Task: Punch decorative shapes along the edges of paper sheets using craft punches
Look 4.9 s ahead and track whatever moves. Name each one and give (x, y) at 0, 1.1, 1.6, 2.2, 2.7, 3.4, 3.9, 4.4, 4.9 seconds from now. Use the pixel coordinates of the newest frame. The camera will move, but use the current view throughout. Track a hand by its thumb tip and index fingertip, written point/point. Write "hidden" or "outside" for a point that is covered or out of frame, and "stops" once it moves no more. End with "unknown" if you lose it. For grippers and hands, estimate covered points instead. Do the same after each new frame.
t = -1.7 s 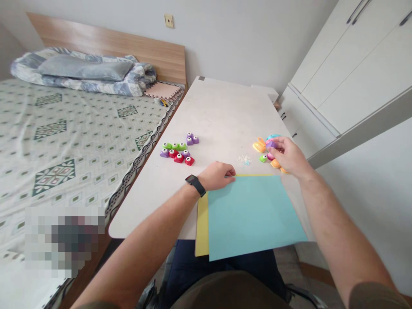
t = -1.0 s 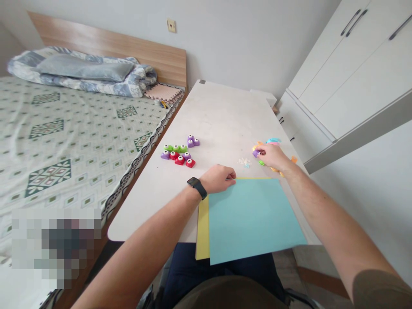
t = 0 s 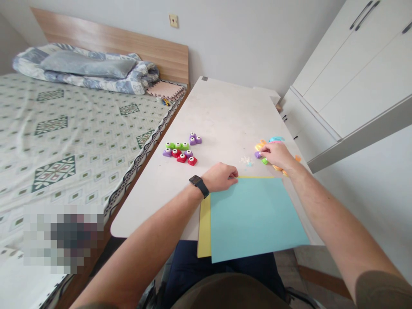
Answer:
purple craft punch: (258, 154) (241, 164) (243, 165) (241, 164) (243, 167) (265, 152) (266, 153) stops
left hand: (236, 180)/(237, 179) (244, 169)/(240, 165) (245, 170)/(242, 168) (241, 170)/(242, 164) (245, 172)/(249, 164) (234, 180)/(232, 178) (233, 179)/(232, 181) stops
right hand: (261, 153)/(261, 154) (245, 166)/(243, 164) (244, 168)/(244, 166) (249, 166)/(246, 163) (249, 165)/(243, 170) (263, 155)/(266, 148) unknown

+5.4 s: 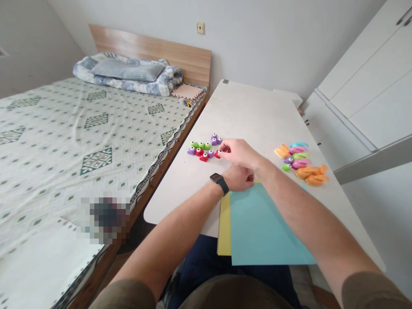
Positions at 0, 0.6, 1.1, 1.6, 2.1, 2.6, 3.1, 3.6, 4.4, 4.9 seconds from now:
red craft punch: (218, 154) (271, 171) (269, 178) (269, 178) (269, 178) (269, 178) (267, 182) stops
left hand: (251, 182)/(252, 181) (255, 182)/(255, 183) (257, 181)/(257, 181) (257, 181)/(257, 181) (258, 181)/(257, 181) (258, 181)/(258, 182) (259, 180)/(258, 181) (259, 180)/(259, 181) (259, 180)/(259, 181) (263, 184)/(261, 181)
right hand: (220, 154)/(220, 154) (274, 180)/(268, 167) (272, 186)/(263, 173) (272, 187)/(262, 174) (272, 186)/(263, 173) (272, 185)/(263, 172) (271, 190)/(262, 178) (270, 189)/(261, 180) (267, 188)/(263, 183) (267, 188)/(263, 184)

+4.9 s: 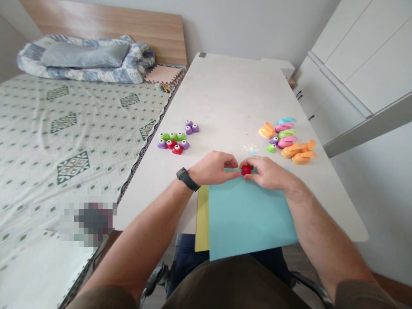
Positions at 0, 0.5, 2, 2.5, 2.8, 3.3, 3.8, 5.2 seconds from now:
red craft punch: (246, 170) (245, 170) (246, 170) (248, 170) (251, 164) (253, 161) (255, 155) (258, 149)
left hand: (239, 174)/(238, 170) (250, 183)/(244, 169) (249, 181)/(245, 172) (249, 184)/(247, 167) (243, 180)/(244, 165) (240, 174)/(243, 168) (240, 173)/(243, 165) (239, 172)/(240, 171)
right hand: (246, 177)/(241, 172) (246, 176)/(244, 175) (246, 177)/(245, 174) (247, 176)/(242, 170) (251, 173)/(244, 164) (253, 167)/(247, 160) (258, 152)/(252, 154) (258, 151)/(255, 148)

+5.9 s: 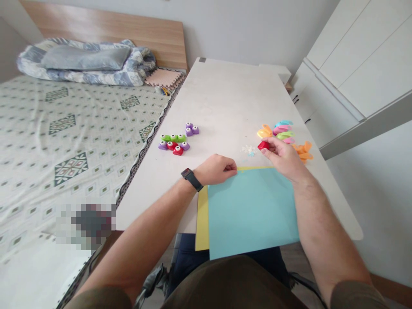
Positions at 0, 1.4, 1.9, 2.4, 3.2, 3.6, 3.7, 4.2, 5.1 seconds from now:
red craft punch: (263, 146) (275, 156) stops
red craft punch: (178, 150) (178, 150) (176, 156) (184, 146) (252, 158) (251, 161) (250, 163) (250, 169) (250, 170)
right hand: (262, 150)/(261, 141) (186, 153)/(184, 145) (171, 155)/(174, 153) (186, 147)/(180, 140) (253, 161)/(248, 153) (251, 169)/(247, 157) (249, 170)/(246, 159) (249, 176)/(246, 169) (248, 178)/(246, 172)

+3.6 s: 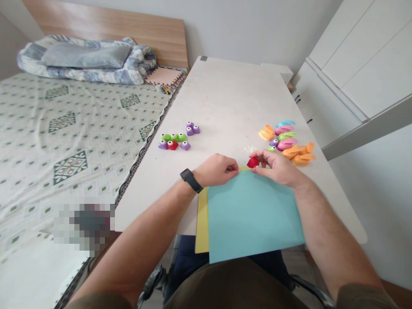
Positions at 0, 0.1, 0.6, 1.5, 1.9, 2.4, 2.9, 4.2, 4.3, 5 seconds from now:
red craft punch: (253, 161) (251, 164) (251, 170) stops
left hand: (237, 173)/(237, 174) (237, 173)/(237, 174) (237, 172)/(238, 174) (238, 172)/(239, 174) (238, 172)/(239, 175) (253, 184)/(246, 170) (259, 184)/(249, 171) (256, 183)/(250, 174) stops
right hand: (253, 171)/(250, 157) (252, 172)/(248, 159) (251, 177)/(248, 170) stops

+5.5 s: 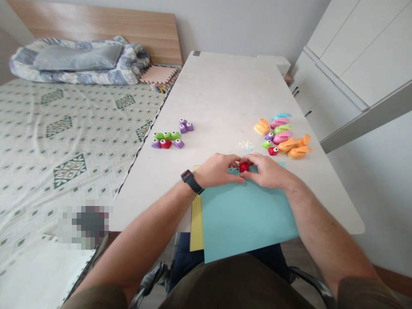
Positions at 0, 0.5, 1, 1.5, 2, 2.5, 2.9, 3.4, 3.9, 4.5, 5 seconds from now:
left hand: (245, 183)/(245, 165) (238, 172)/(241, 162) (237, 171)/(241, 163) (237, 172)/(241, 163) (237, 172)/(240, 164) (237, 172)/(240, 165) (238, 172)/(241, 166) (238, 172)/(241, 166) (244, 178)/(245, 166) (251, 180)/(243, 167) (250, 181)/(243, 169)

